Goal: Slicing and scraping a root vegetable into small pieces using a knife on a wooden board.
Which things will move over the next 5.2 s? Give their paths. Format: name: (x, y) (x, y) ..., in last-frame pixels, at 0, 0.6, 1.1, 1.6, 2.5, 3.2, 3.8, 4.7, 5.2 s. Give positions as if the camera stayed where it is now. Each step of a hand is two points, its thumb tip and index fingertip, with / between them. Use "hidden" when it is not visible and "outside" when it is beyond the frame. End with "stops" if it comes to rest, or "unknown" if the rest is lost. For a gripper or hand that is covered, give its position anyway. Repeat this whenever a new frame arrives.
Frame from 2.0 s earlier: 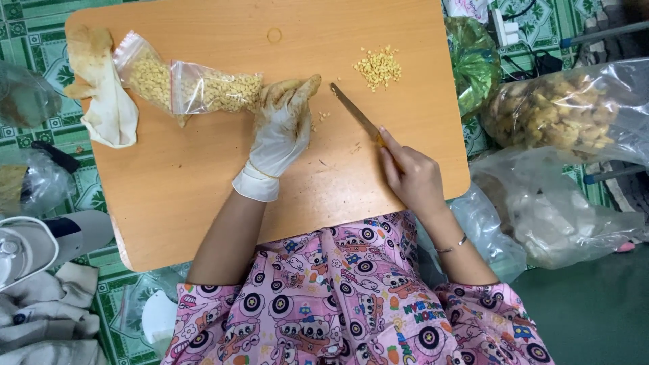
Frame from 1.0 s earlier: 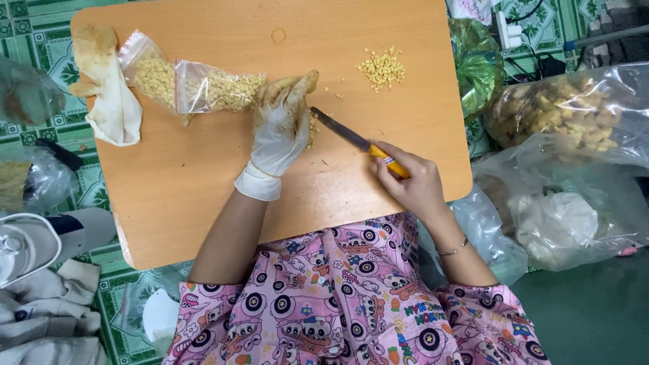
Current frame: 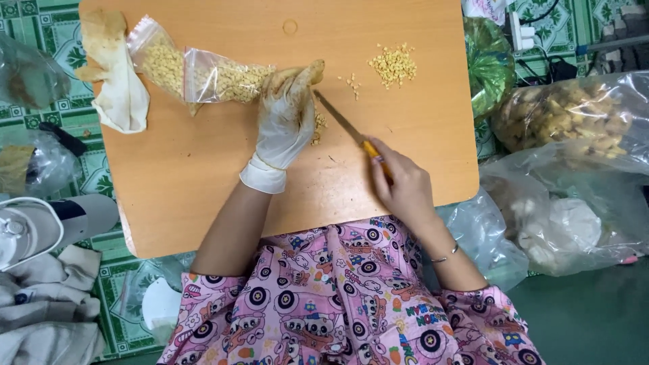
knife with yellow handle: (356, 136) (395, 114) (387, 118) (387, 118) (398, 111) (405, 102) (358, 135) (355, 129) (353, 122)
left hand: (311, 92)/(319, 61) (319, 98)/(323, 73) (311, 101)/(322, 66) (329, 104)/(322, 79) (336, 96)/(319, 91) (297, 85)/(314, 81) (285, 75)/(291, 52) (285, 160)/(275, 146) (277, 150)/(273, 143)
right hand: (377, 160)/(374, 136) (407, 145)/(408, 123) (391, 156)/(396, 129) (394, 158)/(398, 131) (415, 145)/(406, 130) (417, 146)/(414, 125) (377, 158)/(378, 147) (376, 150)/(375, 139) (374, 146)/(370, 137)

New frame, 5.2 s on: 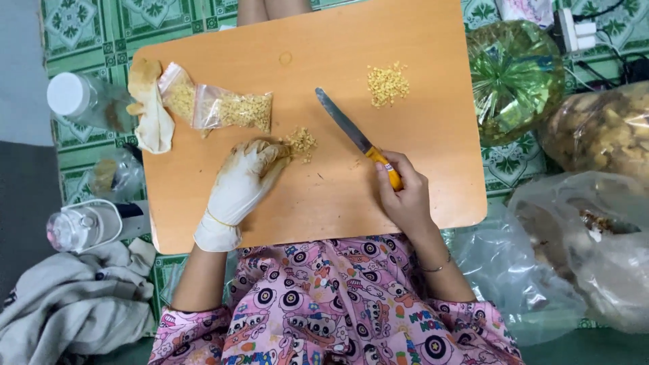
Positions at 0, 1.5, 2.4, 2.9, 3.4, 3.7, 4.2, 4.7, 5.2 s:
knife with yellow handle: (361, 141) (345, 144) (337, 148) (329, 166) (332, 151) (332, 151) (346, 152) (320, 175) (324, 179)
small pile of diced yellow root: (300, 143) (300, 143) (300, 143) (294, 136) (298, 128) (298, 124) (299, 122) stops
left hand: (287, 163)/(285, 156) (215, 151)/(207, 146) (213, 151)/(205, 136) (218, 150)/(218, 142) (252, 172)/(252, 162) (279, 165)/(275, 157) (266, 159)/(265, 130) (273, 177)/(267, 146) (272, 171)/(278, 142)
right hand: (380, 165)/(377, 156) (362, 164)/(362, 156) (356, 168)/(357, 160) (349, 178)/(348, 170) (349, 166)/(350, 158) (349, 164)/(348, 153) (364, 166)/(364, 156) (343, 194)/(333, 180) (343, 197)/(333, 184)

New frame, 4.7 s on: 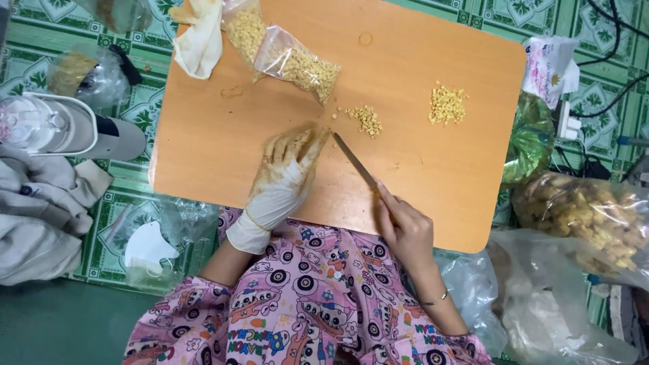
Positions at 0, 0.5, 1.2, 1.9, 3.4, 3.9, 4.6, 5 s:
knife with yellow handle: (366, 176) (368, 182) (365, 182) (390, 170) (485, 148) stops
left hand: (318, 165)/(327, 133) (318, 159)/(338, 133) (322, 162)/(339, 140) (320, 157)/(332, 127) (326, 158)/(330, 125) stops
right hand: (383, 201)/(378, 185) (381, 205)/(377, 189) (378, 204)/(373, 189) (410, 191)/(403, 172) (485, 180)/(495, 160) (480, 177)/(489, 160) stops

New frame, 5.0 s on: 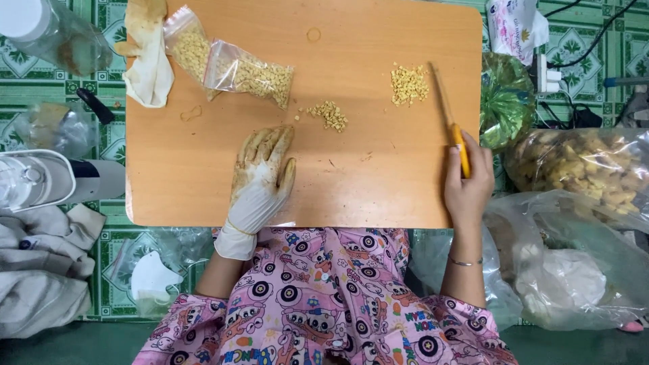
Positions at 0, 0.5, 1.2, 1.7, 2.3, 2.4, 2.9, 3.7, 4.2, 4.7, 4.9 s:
knife with yellow handle: (450, 121) (454, 118) (414, 143) (333, 159) (328, 159) (329, 159) (339, 159) (332, 158) (350, 156) (344, 162) (346, 162)
left hand: (296, 161)/(294, 128) (297, 160)/(297, 128) (297, 154)/(293, 113) (291, 153)/(289, 115) (299, 154)/(302, 120) (299, 154)/(304, 121) (297, 156)/(303, 125) (289, 146)/(288, 120) (293, 153)/(300, 127) (291, 153)/(301, 121) (290, 157)/(303, 126)
right hand: (454, 149)/(461, 132) (457, 149)/(467, 129) (406, 176)/(420, 151) (349, 188)/(344, 167) (349, 190)/(341, 168) (349, 191)/(340, 168) (361, 186)/(352, 159) (357, 185)/(344, 164) (373, 180)/(361, 160) (368, 184)/(357, 165) (368, 184)/(359, 165)

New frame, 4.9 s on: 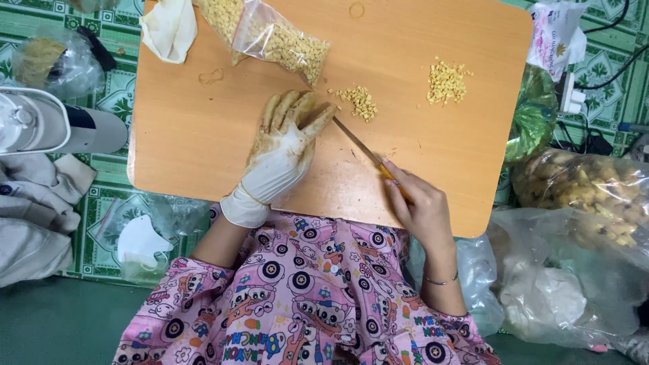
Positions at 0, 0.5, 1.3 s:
knife with yellow handle: (371, 156) (372, 157) (376, 169)

